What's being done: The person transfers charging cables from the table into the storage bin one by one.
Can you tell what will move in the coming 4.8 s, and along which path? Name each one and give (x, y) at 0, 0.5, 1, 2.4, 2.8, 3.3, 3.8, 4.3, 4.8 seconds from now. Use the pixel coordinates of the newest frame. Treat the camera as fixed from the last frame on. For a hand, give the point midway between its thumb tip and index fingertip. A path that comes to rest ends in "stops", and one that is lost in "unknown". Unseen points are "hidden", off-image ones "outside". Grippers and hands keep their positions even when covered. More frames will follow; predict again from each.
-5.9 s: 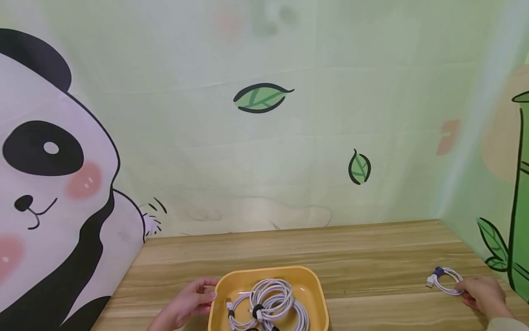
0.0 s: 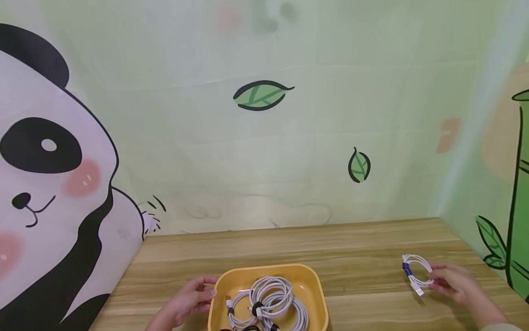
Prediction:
coiled white cable with blue strap: hidden hidden hidden (359, 264) (351, 263) (338, 268) (328, 271) (318, 276) (310, 280)

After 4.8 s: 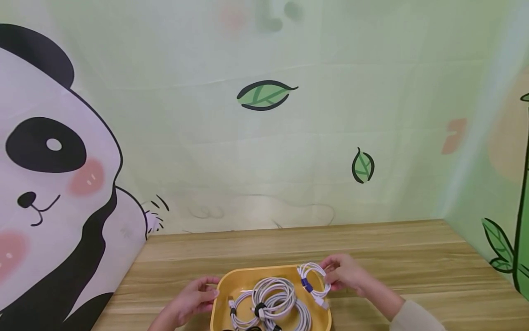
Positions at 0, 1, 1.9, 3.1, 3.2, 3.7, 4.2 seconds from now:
coiled white cable with blue strap: (313, 281) (306, 288) (306, 288) (305, 292) (305, 292) (303, 287) (303, 287)
right hand: (313, 266) (307, 271) (306, 270) (301, 270) (301, 270) stops

